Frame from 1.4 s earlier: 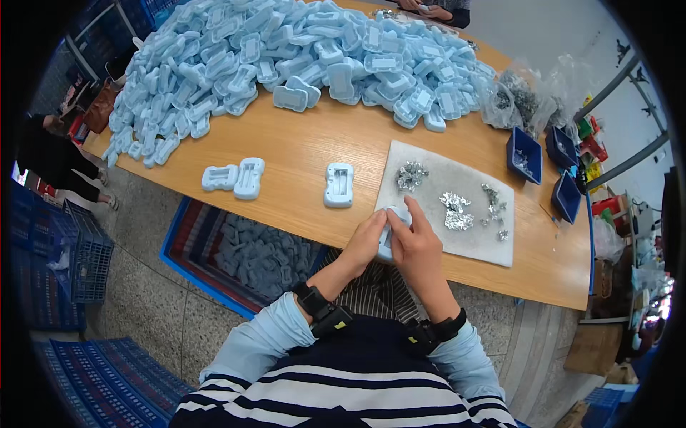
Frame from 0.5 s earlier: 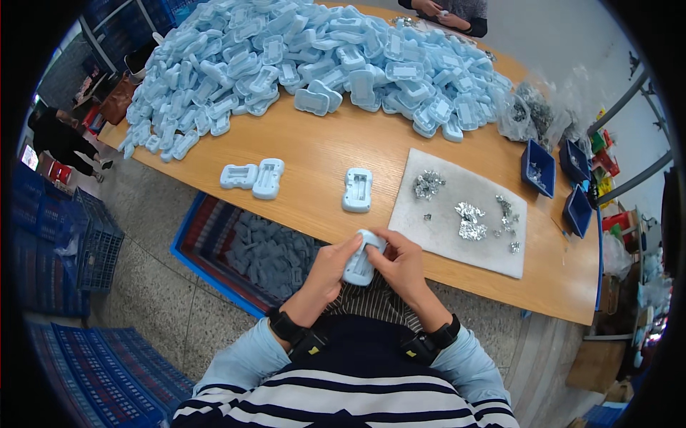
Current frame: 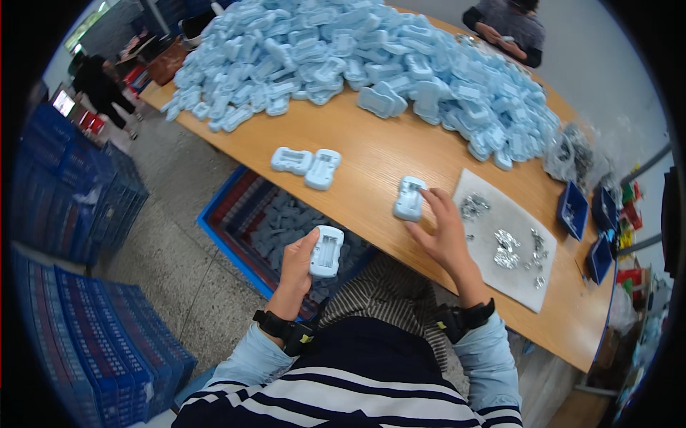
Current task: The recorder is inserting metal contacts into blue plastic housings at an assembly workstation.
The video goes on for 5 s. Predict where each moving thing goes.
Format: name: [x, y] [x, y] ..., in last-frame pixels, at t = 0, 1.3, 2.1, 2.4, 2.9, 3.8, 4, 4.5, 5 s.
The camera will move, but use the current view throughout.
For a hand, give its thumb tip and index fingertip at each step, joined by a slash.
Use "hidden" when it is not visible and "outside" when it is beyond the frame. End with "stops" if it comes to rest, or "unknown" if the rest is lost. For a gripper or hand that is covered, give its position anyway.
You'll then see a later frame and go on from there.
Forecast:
light blue plastic housing: [409, 199] [336, 265] [331, 269] [310, 263] hidden hidden hidden hidden hidden
light blue plastic housing: [292, 160] [292, 160] [292, 160] [292, 160] [305, 158] [441, 257] [446, 279] [446, 259] [433, 250]
left hand: [316, 229]/[329, 233] [300, 253]/[327, 240] [329, 262]/[350, 260] [269, 219]/[262, 209] [308, 167]/[301, 147] [435, 265]/[433, 228] [453, 267]/[455, 262] [453, 249]/[457, 248] [435, 243]/[440, 242]
right hand: [413, 225]/[426, 192] [339, 295]/[333, 236] [342, 302]/[329, 262] [383, 279]/[385, 247] [398, 272]/[404, 248] [446, 254]/[454, 227] [453, 271]/[469, 236] [524, 270]/[528, 270] [523, 272]/[526, 275]

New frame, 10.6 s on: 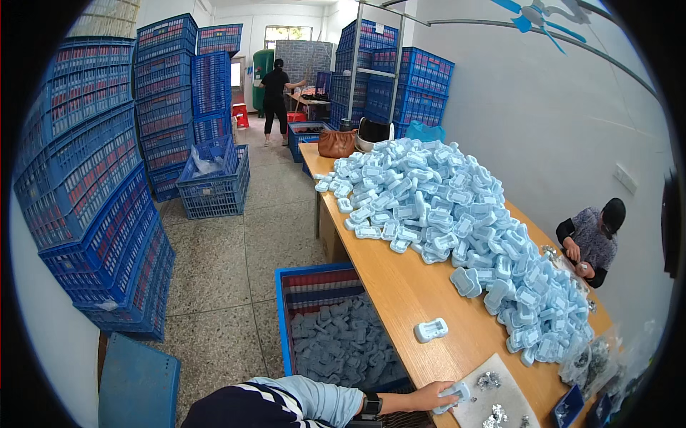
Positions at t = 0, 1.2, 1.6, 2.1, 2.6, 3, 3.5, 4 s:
left hand: [459, 397]/[462, 394] [459, 397]/[461, 395] [460, 397]/[462, 396] [457, 398]/[461, 394] [448, 393]/[454, 388] [452, 395]/[456, 392] [457, 381]/[457, 390] [455, 378]/[457, 389]
right hand: outside outside outside outside outside [477, 420]/[485, 414] [482, 404]/[485, 400] [484, 405]/[484, 403]

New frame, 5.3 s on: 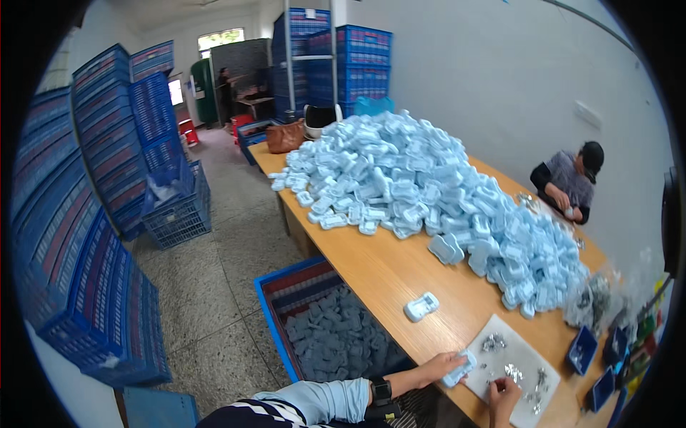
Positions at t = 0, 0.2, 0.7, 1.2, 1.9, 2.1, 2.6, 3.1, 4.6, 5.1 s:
light blue plastic housing: [459, 368] [456, 364] [458, 361] [459, 369] [452, 366] [451, 365] [451, 366] [452, 367] [430, 402] [438, 379]
left hand: [466, 356]/[469, 361] [463, 352]/[467, 358] [466, 350]/[468, 356] [465, 354]/[469, 360] [456, 347]/[464, 356] [454, 346]/[462, 354] [457, 349]/[462, 357] [457, 349]/[462, 355] [444, 378]/[446, 403] [439, 364]/[455, 371]
right hand: [495, 383]/[497, 383] [493, 375]/[496, 372] [490, 378]/[493, 375] [491, 385]/[493, 381] [473, 360]/[473, 357] [467, 358]/[468, 354] [465, 362]/[467, 355] [464, 363]/[469, 353] [437, 402]/[443, 389] [490, 369]/[491, 366]

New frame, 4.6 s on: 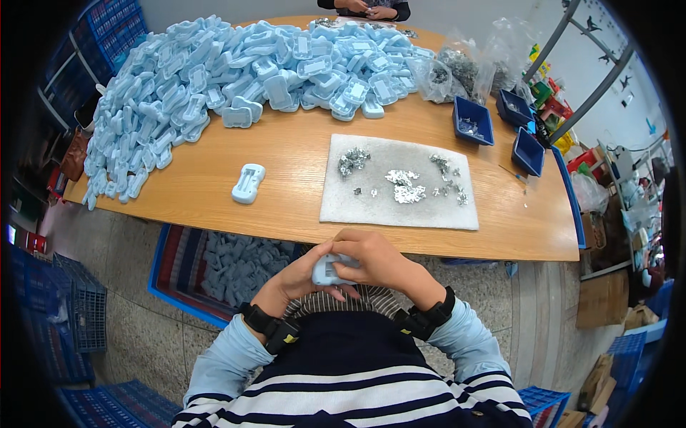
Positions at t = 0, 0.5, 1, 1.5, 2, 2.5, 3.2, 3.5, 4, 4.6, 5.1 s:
light blue plastic housing: [334, 270] [324, 240] [339, 231] [339, 239] [341, 239] [341, 242] [335, 243] [338, 242] [339, 246] [330, 239] [325, 231]
small metal contact: [374, 193] [372, 190] [346, 212] [339, 226] [343, 223] hidden hidden hidden hidden hidden hidden
left hand: [326, 237]/[356, 256] [309, 227]/[337, 219] [325, 220]/[347, 214] [329, 230]/[345, 218] [331, 232]/[346, 219] [332, 233]/[348, 221] [327, 230]/[342, 221] [324, 229]/[345, 224] [328, 229]/[343, 234] [320, 222]/[331, 226] [316, 214]/[327, 216]
right hand: [340, 266]/[334, 249] [377, 193]/[376, 189] [356, 215]/[355, 209] [347, 230]/[346, 224] [350, 229]/[350, 224] [350, 236]/[350, 226] [345, 239]/[338, 221] [349, 231]/[347, 214] [344, 236]/[345, 219] [402, 206]/[401, 197] [453, 182]/[454, 179]

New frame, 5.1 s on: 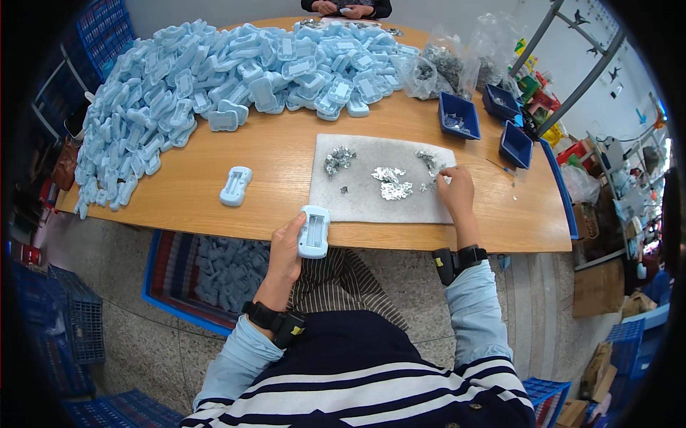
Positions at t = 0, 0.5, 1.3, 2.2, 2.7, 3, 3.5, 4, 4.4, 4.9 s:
light blue plastic housing: [313, 231] [316, 231] [318, 231] [318, 231] [317, 230] [318, 231] [319, 227] [332, 231] [319, 226] [320, 232]
small metal contact: hidden hidden hidden hidden hidden hidden [374, 177] [345, 189] [335, 199] [321, 211]
left hand: [303, 214]/[315, 216] [305, 215]/[316, 217] [307, 215]/[319, 217] [309, 215]/[321, 218] [309, 214]/[320, 217] [308, 215]/[320, 218] [311, 211]/[322, 214] [323, 212]/[336, 213] [308, 209]/[318, 210] [310, 212]/[322, 214]
right hand: [440, 177]/[441, 174] [372, 184]/[370, 180] [395, 171]/[392, 165] [371, 162]/[369, 159] [381, 175]/[377, 173] [371, 173]/[368, 172] [380, 179]/[379, 176] [353, 187]/[351, 186] [329, 202]/[326, 201] [329, 214]/[326, 210]

